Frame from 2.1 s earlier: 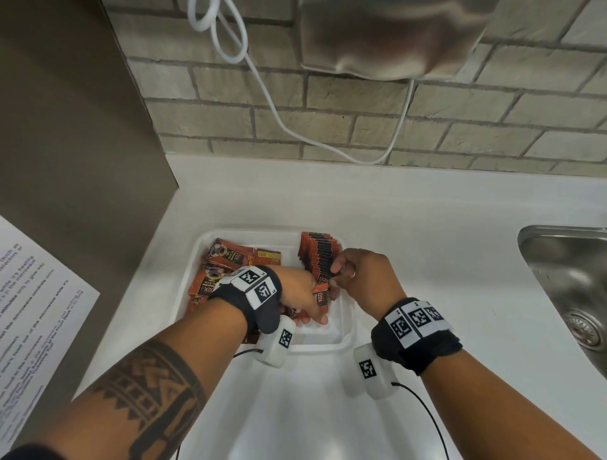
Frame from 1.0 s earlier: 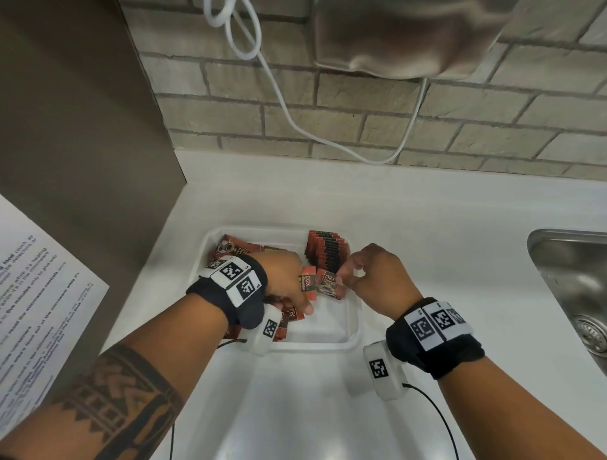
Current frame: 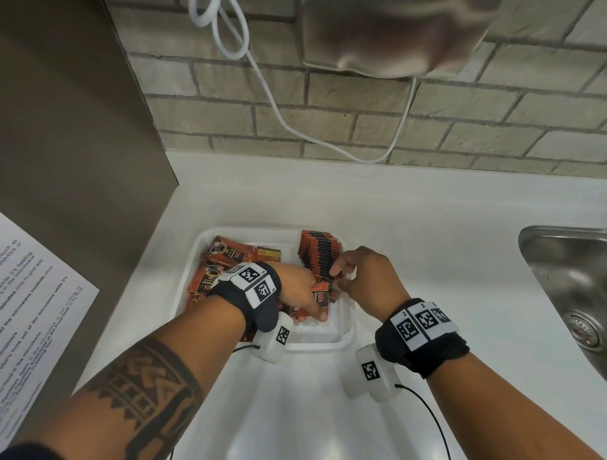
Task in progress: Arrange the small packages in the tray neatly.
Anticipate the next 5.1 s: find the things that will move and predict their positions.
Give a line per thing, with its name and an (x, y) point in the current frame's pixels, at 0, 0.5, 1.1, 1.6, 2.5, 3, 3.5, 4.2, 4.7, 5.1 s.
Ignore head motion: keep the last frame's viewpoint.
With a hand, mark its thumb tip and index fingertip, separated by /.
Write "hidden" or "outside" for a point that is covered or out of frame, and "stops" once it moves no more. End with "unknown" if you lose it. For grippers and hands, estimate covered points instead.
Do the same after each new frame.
small stack of orange sachets: (320, 295) (312, 267) (297, 285) (319, 302) (318, 302) (319, 298) (318, 300) (317, 258) (298, 282) (305, 280)
orange coffee sachet: hidden (316, 261) (324, 289) (328, 289) (327, 287) (328, 287) (328, 289) (324, 294) hidden hidden
orange coffee sachet: hidden hidden hidden hidden hidden hidden hidden (319, 257) (324, 294) (325, 290)
left hand: (329, 318)/(309, 315) (328, 283)/(335, 278) (298, 305)/(279, 308) (328, 323)/(306, 323) (324, 319)/(306, 321) (325, 315)/(312, 318) (324, 317)/(310, 321) (327, 289)/(323, 274) (312, 298)/(278, 296) (324, 321)/(322, 308)
right hand: (339, 283)/(333, 275) (331, 262)/(332, 260) (339, 280)/(337, 283) (337, 290)/(336, 290) (337, 286)/(334, 277) (336, 289)/(333, 282) (337, 284)/(333, 278) (336, 253)/(338, 257) (338, 286)/(337, 288) (338, 289)/(335, 291)

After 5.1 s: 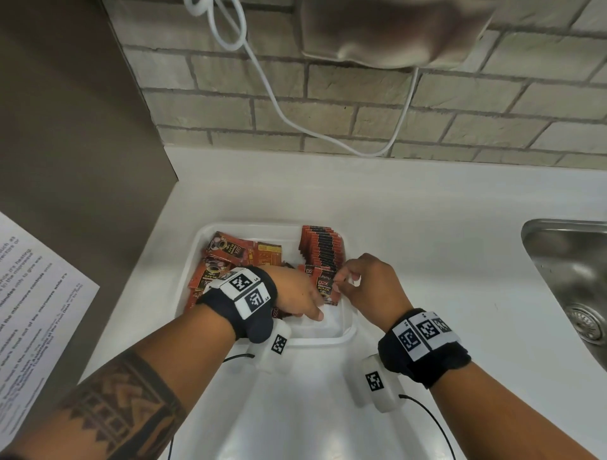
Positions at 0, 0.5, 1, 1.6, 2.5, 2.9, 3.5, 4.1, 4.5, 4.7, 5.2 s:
small stack of orange sachets: (305, 275) (307, 280) (308, 279) (320, 283) hidden hidden hidden hidden hidden hidden hidden
orange coffee sachet: (326, 285) (324, 293) (319, 318) (319, 318) (325, 311) (324, 290) (324, 287) hidden hidden hidden hidden
bunch of orange sachets: hidden hidden hidden hidden hidden hidden hidden (286, 280) (283, 283) (281, 286) (276, 291)
left hand: (325, 316)/(323, 303) (310, 297)/(293, 309) (306, 292)/(294, 293) (322, 300)/(310, 302) (315, 330)/(327, 328) (316, 322)/(325, 296) (321, 322)/(328, 299) (275, 283)/(278, 282) (266, 287)/(289, 270) (262, 289)/(280, 287) (275, 293)/(281, 279)
right hand: (339, 284)/(336, 286) (341, 285)/(340, 280) (335, 291)/(338, 278) (337, 289)/(341, 283) (332, 291)/(332, 285) (336, 285)/(333, 274) (337, 285)/(336, 277) (301, 304)/(306, 297) (275, 311)/(287, 313) (276, 309)/(284, 313) (273, 307)/(283, 298)

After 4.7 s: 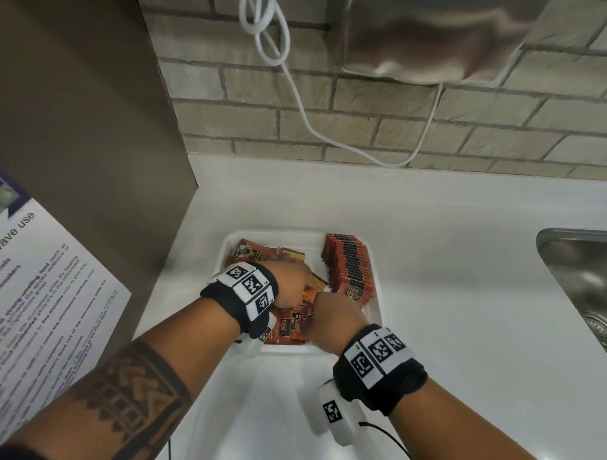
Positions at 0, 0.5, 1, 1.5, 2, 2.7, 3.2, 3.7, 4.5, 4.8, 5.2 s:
bunch of orange sachets: (309, 294) (303, 298) (301, 307) (303, 307) (305, 315) (304, 317) (318, 316) (340, 255) (271, 224) (253, 224) (253, 227)
left hand: (291, 297)/(307, 295) (303, 300)/(307, 286) (285, 315)/(294, 300) (286, 321)/(296, 301) (278, 316)/(298, 297) (279, 303)/(298, 297) (291, 291)/(305, 298) (340, 237)/(347, 228) (273, 216)/(276, 198) (254, 216)/(257, 199) (256, 219)/(260, 204)
right hand: (306, 316)/(313, 320) (302, 314)/(311, 306) (299, 321)/(312, 293) (304, 316)/(308, 315) (319, 311)/(318, 319) (315, 314)/(318, 317) (326, 315)/(329, 312) (349, 258)/(346, 253) (297, 260)/(301, 259) (283, 269)/(288, 268) (296, 276)/(291, 257)

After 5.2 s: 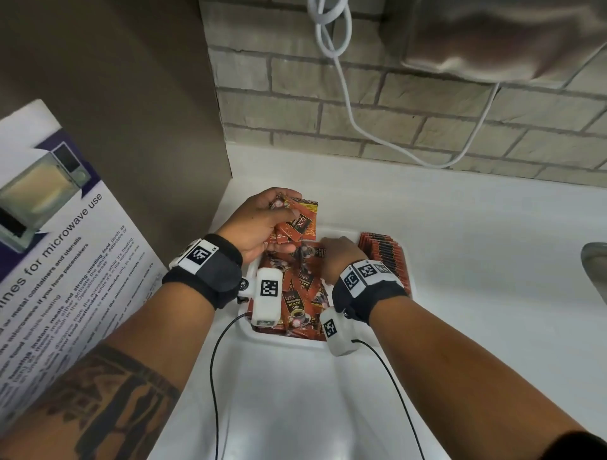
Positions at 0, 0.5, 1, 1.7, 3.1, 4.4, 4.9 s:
bunch of orange sachets: (295, 221) (295, 228) (290, 233) (360, 247) (349, 232) (353, 232) (341, 231)
orange coffee sachet: (310, 253) (313, 260) (334, 233) (371, 252) (367, 232) (386, 227) hidden
left hand: (299, 213)/(303, 198) (298, 219)/(303, 205) (292, 224)/(294, 204) (370, 238)/(364, 220) (354, 222)/(342, 208) (356, 221)/(357, 208) (347, 217)/(350, 208)
right hand: (329, 272)/(324, 253) (323, 263)/(332, 268) (349, 233)/(354, 249) (378, 228)/(384, 234) (386, 231)/(380, 220) (381, 223)/(379, 204) (381, 217)/(386, 210)

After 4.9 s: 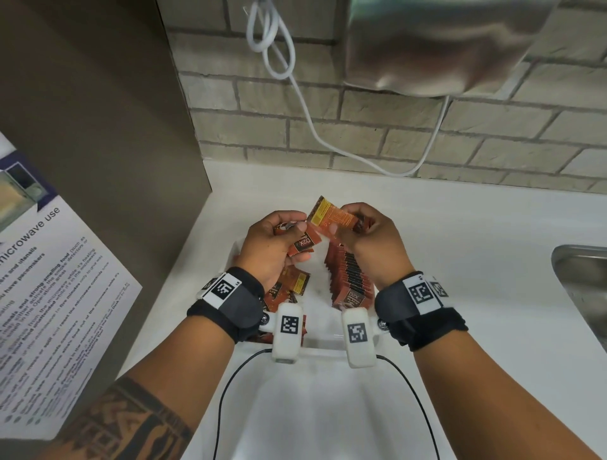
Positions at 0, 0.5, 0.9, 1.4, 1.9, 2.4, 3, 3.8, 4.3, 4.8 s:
bunch of orange sachets: (299, 238) (309, 238) (318, 231) (332, 240) (324, 240) (332, 246) (334, 242) (340, 262) (333, 257) (338, 249)
left hand: (303, 224)/(307, 217) (307, 227)/(306, 215) (315, 228)/(305, 208) (332, 235)/(330, 216) (324, 240)/(306, 203) (327, 214)/(322, 218) (310, 235)/(309, 209) (344, 283)/(368, 232) (331, 275)/(354, 233) (364, 246)/(362, 229)
right hand: (333, 224)/(337, 217) (347, 235)/(343, 217) (332, 236)/(338, 225) (357, 206)/(364, 184) (336, 230)/(339, 210) (321, 262)/(319, 236) (326, 247)/(328, 224) (324, 244)/(311, 237) (333, 248)/(330, 248) (348, 258)/(339, 250)

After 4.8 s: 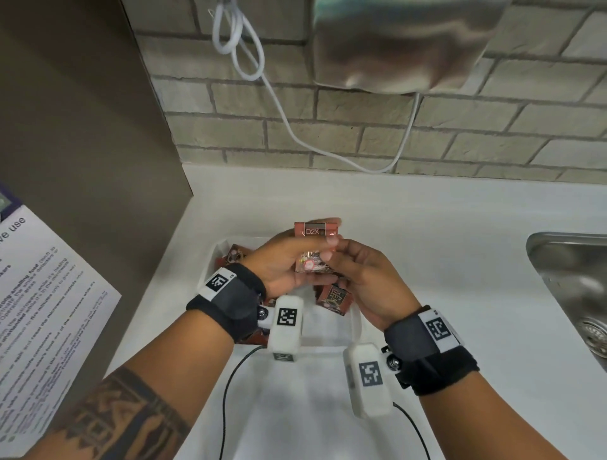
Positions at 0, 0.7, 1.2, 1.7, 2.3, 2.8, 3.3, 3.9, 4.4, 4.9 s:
bunch of orange sachets: (316, 247) (324, 253) (283, 254) (327, 314) (328, 314) (325, 319) (316, 275) (298, 290) (329, 320) (330, 318)
orange coffee sachet: hidden (331, 251) (337, 284) (338, 298) (339, 297) (339, 296) (339, 301) hidden hidden hidden
orange coffee sachet: hidden hidden hidden hidden hidden hidden (321, 273) (335, 301) stops
left hand: (340, 242)/(340, 225) (344, 271)/(348, 248) (309, 258)/(310, 251) (342, 333)/(343, 323) (338, 331)/(327, 321) (334, 335)/(326, 330) (333, 292)/(331, 281) (312, 304)/(298, 300) (331, 334)/(328, 324) (330, 334)/(325, 327)
right hand: (325, 254)/(318, 247) (341, 241)/(343, 231) (355, 273)/(351, 274) (344, 301)/(345, 300) (345, 295)/(345, 283) (349, 287)/(347, 278) (332, 271)/(335, 259) (347, 287)/(346, 288) (346, 296)/(343, 284) (345, 296)/(342, 279)

